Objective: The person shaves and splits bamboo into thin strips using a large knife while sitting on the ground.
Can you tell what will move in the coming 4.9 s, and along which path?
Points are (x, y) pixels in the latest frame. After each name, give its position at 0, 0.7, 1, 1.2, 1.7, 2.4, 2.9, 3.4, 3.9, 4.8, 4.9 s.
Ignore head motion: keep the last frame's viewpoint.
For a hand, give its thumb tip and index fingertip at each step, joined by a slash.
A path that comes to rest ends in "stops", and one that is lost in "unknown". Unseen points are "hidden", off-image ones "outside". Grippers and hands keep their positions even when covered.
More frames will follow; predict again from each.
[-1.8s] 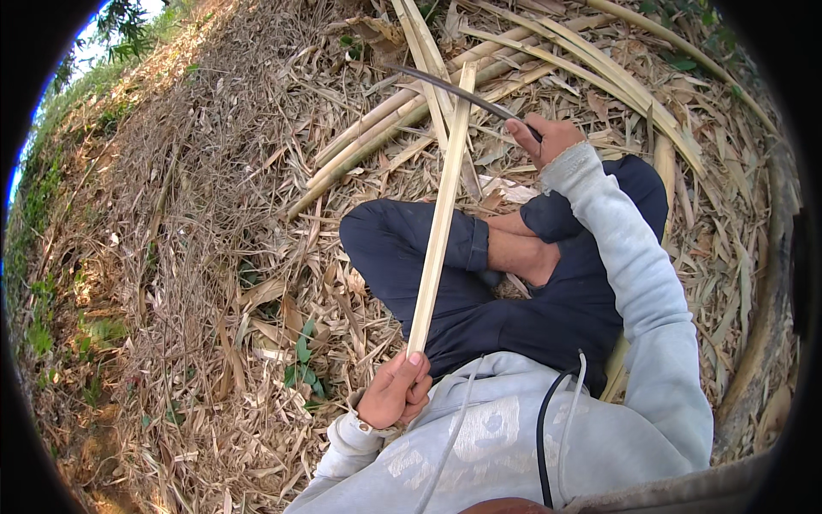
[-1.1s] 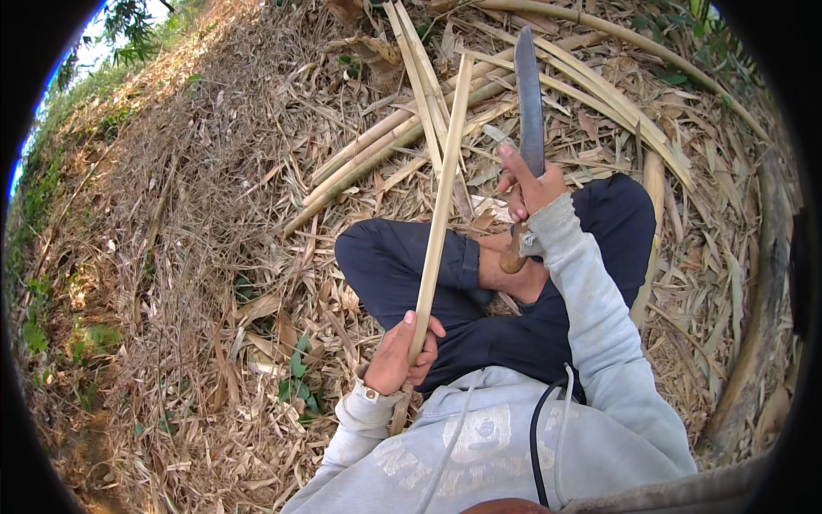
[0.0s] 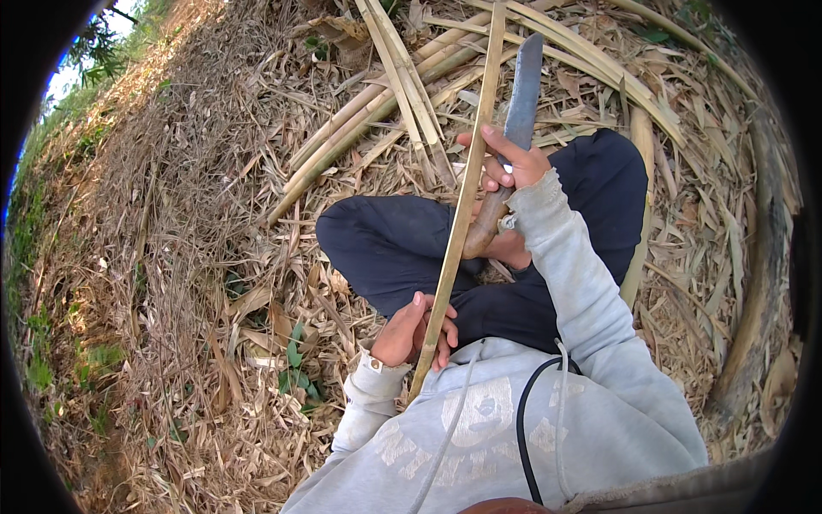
large knife with wooden handle: (514, 149) (419, 216) (407, 252) (408, 272) (417, 225) (448, 128) (439, 163) (475, 136) (506, 61) (468, 124) (445, 178)
long flat bamboo strip: (466, 203) (427, 196) (429, 206) (429, 207) (434, 209) (432, 196) (445, 186) (459, 178) (463, 186) (442, 180) (439, 182)
left hand: (416, 288)/(450, 313) (404, 237)/(435, 238) (408, 244)/(425, 254) (406, 243)/(417, 259) (413, 261)/(430, 273) (406, 267)/(419, 283) (403, 304)/(415, 322) (407, 311)/(422, 330) (403, 325)/(417, 342) (416, 225)/(451, 236) (418, 221)/(448, 228)
right hand: (488, 127)/(471, 136) (457, 241)/(471, 231) (437, 278)/(464, 252) (436, 291)/(465, 254) (453, 248)/(488, 222) (488, 157)/(512, 161) (494, 163)/(519, 154) (522, 128)/(542, 123) (557, 61)/(572, 82) (498, 148)/(532, 149) (470, 199)/(506, 183)

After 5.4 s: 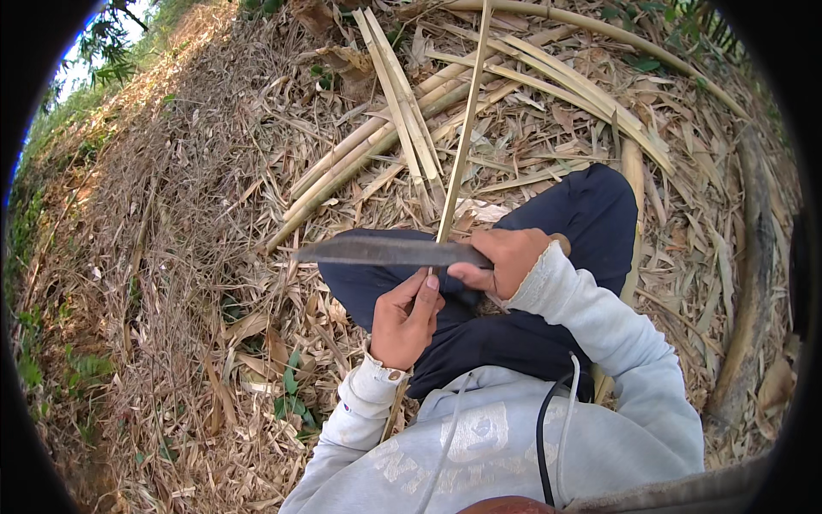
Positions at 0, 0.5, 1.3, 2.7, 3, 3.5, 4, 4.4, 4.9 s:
large knife with wooden handle: (433, 253) (461, 223) (451, 193) (475, 131) (463, 166) (503, 58) (426, 260) (440, 221) (457, 165)
long flat bamboo strip: (446, 225) (453, 260) (439, 261) (427, 265) (427, 257) (416, 210) (422, 216) (431, 237) (433, 247)
left hand: (435, 280)/(447, 288) (437, 324)/(438, 301) (412, 370)/(415, 350) (403, 397)/(403, 376) (404, 390)/(406, 370) (404, 339)/(424, 331) (406, 284)/(427, 301) (421, 307)/(434, 323) (415, 338)/(426, 355)
right hand: (454, 269)/(492, 249) (484, 231)/(514, 222) (485, 189)/(507, 187) (503, 157)/(524, 158) (500, 148)/(525, 154) (529, 89)/(547, 124) (445, 281)/(479, 247) (462, 254)/(494, 234) (485, 198)/(510, 189)

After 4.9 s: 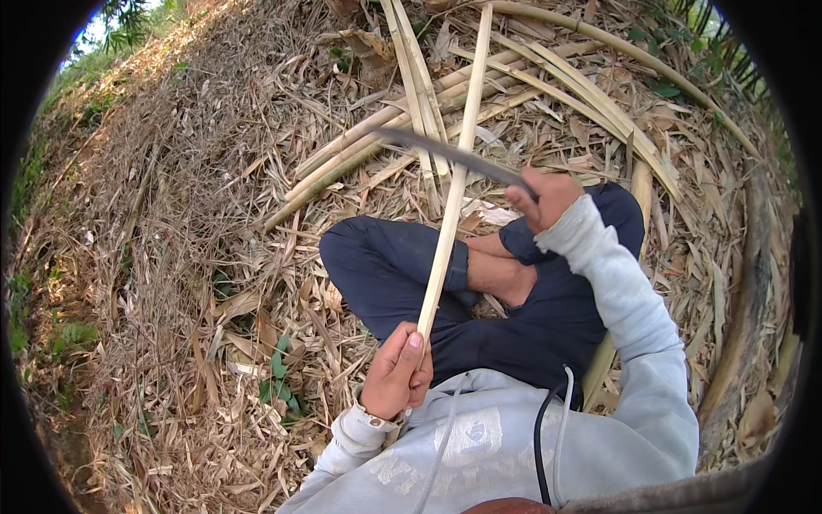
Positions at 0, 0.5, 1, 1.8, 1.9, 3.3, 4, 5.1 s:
large knife with wooden handle: (478, 164) (464, 206) (470, 122) (535, 127) (535, 128) (456, 166) (471, 119) (454, 273)
long flat bamboo strip: (446, 244) (446, 265) (324, 228) (439, 304) (436, 306) (409, 308) (426, 314) (434, 322)
left hand: (419, 335)/(428, 353) (404, 375)/(410, 391) (326, 288)/(333, 293) (383, 353)/(378, 346) (384, 337)/(379, 329) (419, 287)/(419, 302) (430, 306)/(433, 324) (436, 304)/(444, 330)
right hand: (503, 202)/(526, 196) (499, 203)/(524, 192) (488, 138)/(513, 159) (509, 127)/(514, 153) (509, 129)/(513, 154) (464, 183)/(488, 188) (490, 139)/(498, 159) (475, 280)/(501, 253)

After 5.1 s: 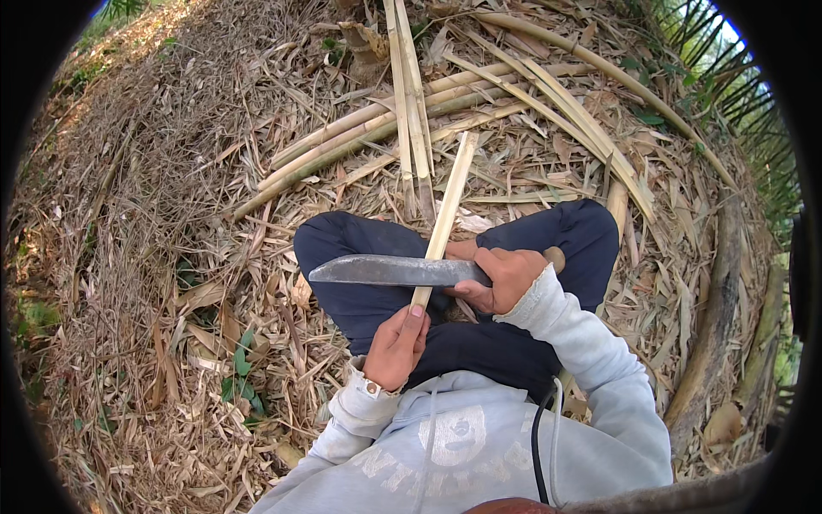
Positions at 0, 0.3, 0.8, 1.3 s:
large knife with wooden handle: (437, 272) (455, 207) (450, 207) (466, 187)
right hand: (459, 281)/(484, 256) (488, 205)/(515, 209) (475, 229)/(504, 220) (489, 208)/(520, 195)

